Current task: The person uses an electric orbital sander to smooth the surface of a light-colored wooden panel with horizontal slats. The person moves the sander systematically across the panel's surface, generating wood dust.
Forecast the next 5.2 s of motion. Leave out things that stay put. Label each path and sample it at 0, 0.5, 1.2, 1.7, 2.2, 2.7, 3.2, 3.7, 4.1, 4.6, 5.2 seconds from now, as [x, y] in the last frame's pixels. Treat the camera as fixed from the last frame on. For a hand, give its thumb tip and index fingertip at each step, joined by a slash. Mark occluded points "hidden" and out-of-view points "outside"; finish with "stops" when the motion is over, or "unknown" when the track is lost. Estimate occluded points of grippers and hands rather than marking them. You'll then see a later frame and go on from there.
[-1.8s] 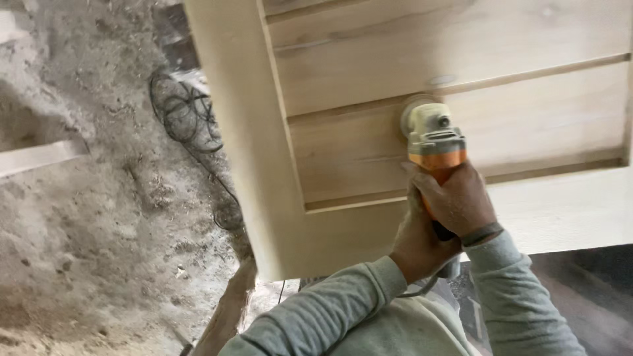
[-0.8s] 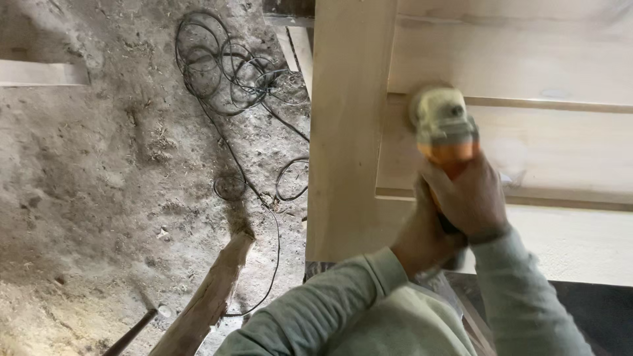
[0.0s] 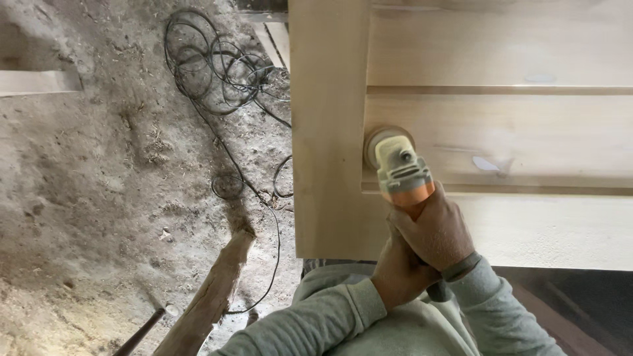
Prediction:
orange and black corded electric sander: [408, 192] [464, 205] [404, 206] [506, 213] [611, 230] [597, 206] [462, 172] [390, 171] [505, 185] [617, 203] [555, 209]
left hand: [449, 268]/[431, 226] [495, 284]/[477, 228] [461, 260]/[449, 236] [555, 271]/[548, 243] outside/[622, 263] [612, 289]/[574, 222] [493, 243]/[478, 211] [426, 224]/[418, 208] [546, 256]/[528, 223] outside/[614, 223] [568, 284]/[552, 231]
right hand: [394, 209]/[421, 188] [443, 222]/[467, 200] [402, 226]/[422, 201] [496, 232]/[519, 205] [585, 241]/[605, 231] [565, 211]/[577, 207] [445, 187]/[466, 176] [387, 190]/[414, 175] [488, 202]/[506, 191] [590, 206]/[594, 201] [536, 217]/[540, 213]

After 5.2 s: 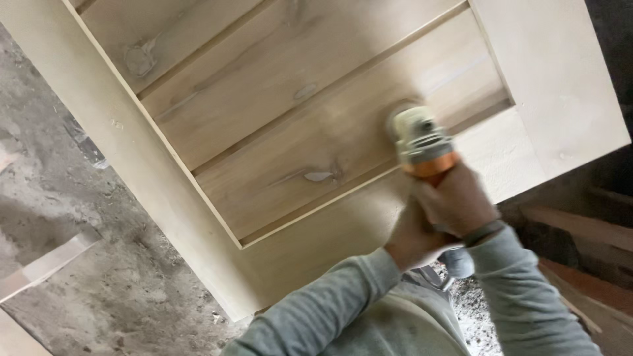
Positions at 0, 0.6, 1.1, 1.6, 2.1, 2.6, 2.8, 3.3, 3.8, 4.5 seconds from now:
orange and black corded electric sander: [430, 164] [430, 135] [454, 117] [459, 141] [405, 170] [318, 209] [316, 209] [447, 141] [448, 71] [335, 145]
left hand: [471, 237]/[446, 185] [461, 219]/[437, 163] [481, 206]/[462, 150] [470, 229]/[455, 169] [434, 251]/[414, 193] [365, 255]/[361, 242] [370, 255]/[360, 236] [513, 204]/[482, 166] [499, 150]/[465, 97] [385, 194]/[378, 171]
right hand: [415, 182]/[429, 172] [412, 152]/[438, 140] [433, 131]/[456, 127] [439, 156]/[465, 149] [388, 185]/[411, 176] [319, 230]/[339, 211] [318, 227]/[334, 206] [433, 162]/[454, 148] [429, 90]/[450, 84] [328, 166]/[354, 147]

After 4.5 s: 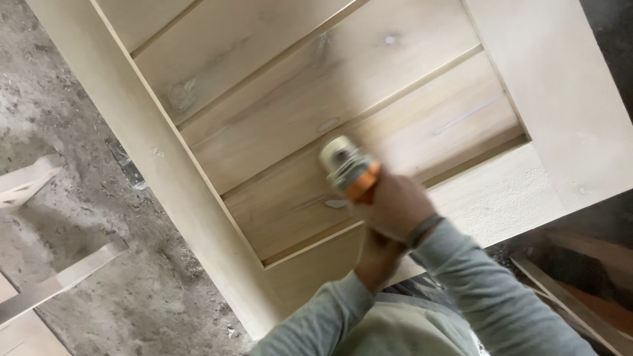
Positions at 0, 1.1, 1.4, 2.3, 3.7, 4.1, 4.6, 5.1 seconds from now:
orange and black corded electric sander: [361, 181] [503, 162] [456, 182] [441, 218] [432, 217] [384, 242] [303, 262] [449, 180]
left hand: [413, 233]/[405, 205] [543, 250]/[501, 176] [499, 266]/[461, 197] [513, 286]/[504, 251] [467, 302]/[436, 235] [416, 318]/[392, 259] [360, 297]/[359, 280] [530, 245]/[487, 196]
right hand: [354, 203]/[380, 182] [473, 175]/[496, 162] [432, 198]/[451, 187] [431, 242]/[454, 217] [410, 234]/[427, 223] [366, 260]/[386, 246] [301, 285]/[316, 262] [437, 207]/[457, 178]

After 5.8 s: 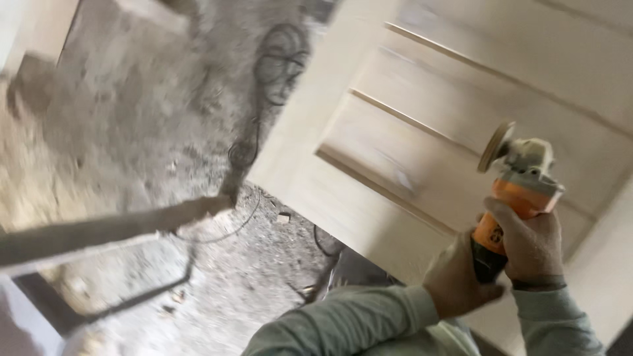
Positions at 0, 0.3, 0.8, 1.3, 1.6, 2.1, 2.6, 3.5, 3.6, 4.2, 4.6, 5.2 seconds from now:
orange and black corded electric sander: [514, 200] [455, 141] [283, 134] [271, 124] [286, 121] [377, 139] [455, 154] [452, 164] [443, 159] [325, 119] [289, 112] [406, 157]
left hand: [511, 294]/[476, 232] [368, 298]/[375, 283] [206, 266]/[208, 276] [218, 261]/[222, 269] [224, 257]/[228, 265] [253, 250]/[259, 259] [296, 235]/[296, 246] [298, 236]/[296, 247] [297, 234]/[295, 246] [267, 238]/[273, 247] [261, 239]/[270, 248] [285, 225]/[283, 205]
right hand: [492, 206]/[502, 190] [437, 127]/[435, 126] [269, 140]/[280, 140] [257, 132]/[272, 133] [271, 128]/[284, 129] [358, 146]/[370, 148] [426, 164]/[443, 164] [429, 174]/[445, 176] [421, 169]/[440, 172] [308, 126]/[315, 129] [268, 123]/[281, 124] [386, 175]/[399, 168]

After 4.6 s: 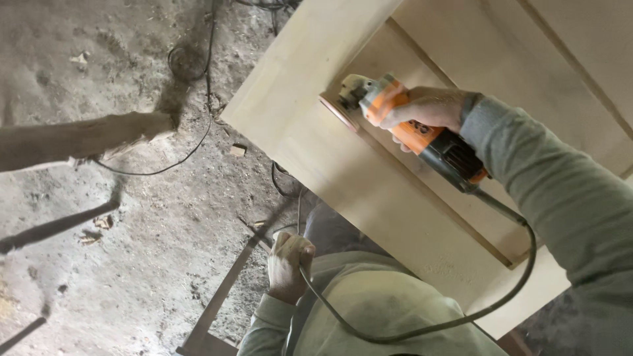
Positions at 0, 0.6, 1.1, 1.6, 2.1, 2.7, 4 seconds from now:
orange and black corded electric sander: [408, 122] [486, 213] [559, 268] [522, 314] [432, 279] [416, 221] [527, 321]
left hand: [309, 245]/[307, 252] [354, 244]/[343, 213] [417, 239]/[426, 206] [365, 233]/[383, 214] [278, 214]/[288, 181] [290, 221]/[304, 188] [393, 240]/[415, 210]
right hand: [383, 124]/[378, 123] [467, 226]/[464, 214] [547, 276]/[542, 260] [514, 296]/[514, 288] [412, 276]/[437, 276] [400, 230]/[425, 229] [516, 314]/[518, 317]

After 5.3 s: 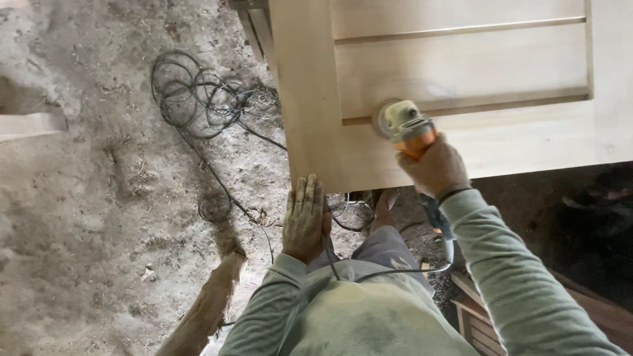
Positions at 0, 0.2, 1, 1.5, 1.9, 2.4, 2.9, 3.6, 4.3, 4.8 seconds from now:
orange and black corded electric sander: [417, 142] [382, 144] [491, 167] [571, 170] outside [596, 158] [504, 153] [379, 166] [465, 192] [580, 200]
left hand: [328, 212]/[317, 182] [323, 213]/[314, 182] [388, 187]/[378, 151] [443, 195]/[442, 152] [473, 235]/[481, 222] [475, 250]/[488, 230] [543, 229]/[496, 183] [426, 214]/[410, 195] [519, 249]/[495, 222] outside/[612, 240]
right hand: [402, 156]/[428, 147] [373, 156]/[396, 147] [476, 181]/[498, 170] [549, 183]/[577, 174] [620, 172]/outside [574, 165]/[591, 163] [485, 166]/[517, 160] [367, 179]/[392, 167] [452, 205]/[476, 195] [559, 209]/[575, 204]

